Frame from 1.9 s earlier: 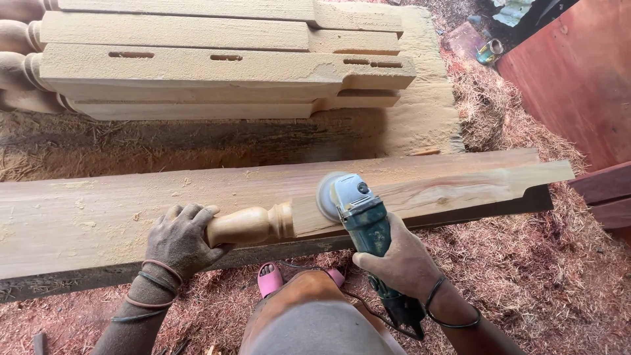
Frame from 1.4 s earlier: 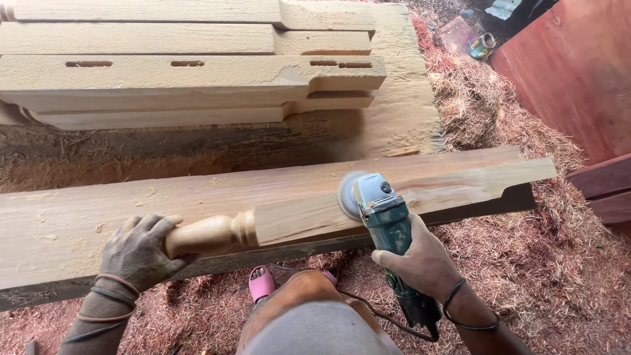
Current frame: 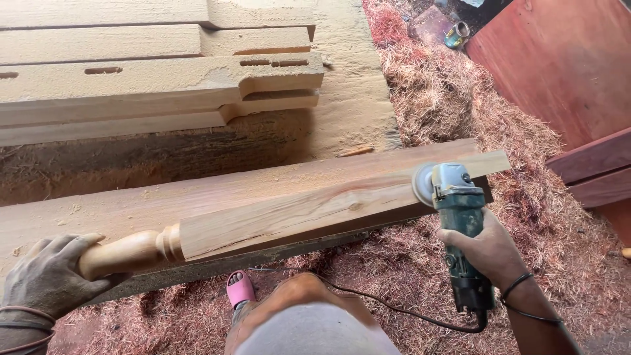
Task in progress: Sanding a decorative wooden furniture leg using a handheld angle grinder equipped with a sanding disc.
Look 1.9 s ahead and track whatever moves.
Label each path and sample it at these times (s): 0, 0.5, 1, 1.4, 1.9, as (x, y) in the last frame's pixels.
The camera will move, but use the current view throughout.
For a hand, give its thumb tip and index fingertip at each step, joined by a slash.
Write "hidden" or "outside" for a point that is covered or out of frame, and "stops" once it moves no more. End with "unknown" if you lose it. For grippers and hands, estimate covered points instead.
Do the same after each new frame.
teal angle grinder with sanding disc: (461, 224) (406, 228) (348, 236) (399, 222) (448, 211)
left hand: (120, 281)/(97, 239) (129, 280)/(108, 238) (133, 276)/(112, 234) (129, 277)/(109, 237) (121, 280)/(99, 241)
right hand: (441, 234)/(455, 216) (387, 245)/(409, 219) (333, 262)/(355, 224) (380, 239)/(401, 213) (428, 222)/(441, 206)

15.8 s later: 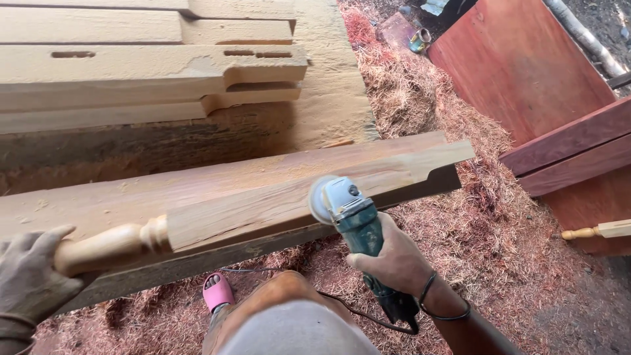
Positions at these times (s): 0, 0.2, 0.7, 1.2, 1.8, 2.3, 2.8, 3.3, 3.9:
teal angle grinder with sanding disc: (362, 236) (326, 252) (274, 271) (348, 252) (430, 223) (517, 258) (507, 272) (483, 267) (467, 285)
turned wooden furniture leg: (253, 210) (262, 210) (281, 198) (269, 210) (249, 222) (249, 222) (249, 222) (264, 222) (264, 219)
left hand: (97, 273)/(69, 231) (109, 272)/(80, 226) (116, 276)/(88, 229) (114, 277)/(85, 232) (197, 271)/(147, 207) (362, 208)/(384, 178) (326, 219)/(352, 183) (245, 243)/(239, 206) (243, 235)/(236, 192)
right hand: (350, 263)/(362, 223) (314, 281)/(328, 235) (261, 305)/(281, 251) (333, 278)/(349, 238) (412, 234)/(423, 217) (503, 262)/(508, 240) (505, 272)/(496, 259) (488, 269)/(472, 253) (475, 288)/(452, 273)

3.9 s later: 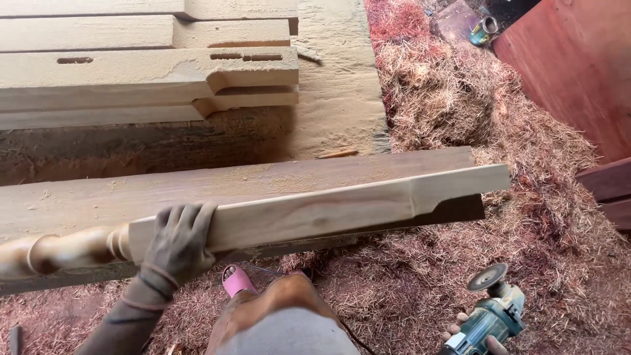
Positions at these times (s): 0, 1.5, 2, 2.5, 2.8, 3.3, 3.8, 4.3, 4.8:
teal angle grinder with sanding disc: (481, 329) hidden (388, 289) (154, 293) (138, 287) (151, 282) (189, 285) (158, 277) (155, 273)
turned wooden furniture leg: (258, 223) (241, 223) (220, 230) stops
left hand: (216, 242)/(209, 201) (224, 253)/(213, 191) outside/(274, 303) outside/(150, 279) outside/(140, 270) outside/(171, 273) outside/(187, 267) outside/(169, 266) (163, 351)/(165, 260)

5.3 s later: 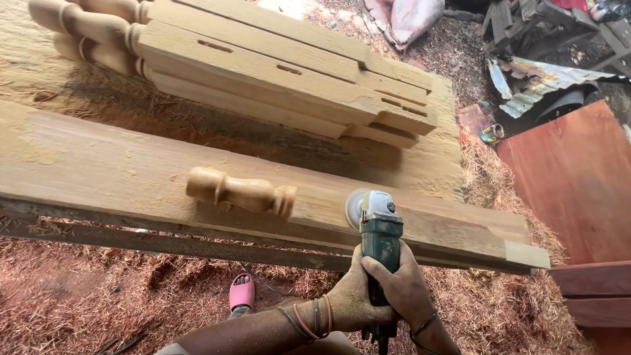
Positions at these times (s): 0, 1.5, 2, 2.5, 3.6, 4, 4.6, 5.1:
teal angle grinder with sanding disc: (380, 253) (411, 277) (332, 264) (370, 276) (497, 295) (457, 284) (347, 258) (354, 260)
left hand: (400, 311)/(379, 244) (428, 335)/(410, 265) (355, 321)/(336, 261) (389, 337)/(368, 264) (518, 346)/(491, 285) (475, 338)/(454, 274) (360, 312)/(343, 253) (373, 315)/(351, 258)
right hand: (366, 259)/(376, 245) (397, 282)/(407, 263) (319, 278)/(336, 245) (356, 287)/(370, 261) (484, 295)/(483, 288) (445, 286)/(449, 273) (339, 273)/(351, 245) (346, 276)/(361, 247)

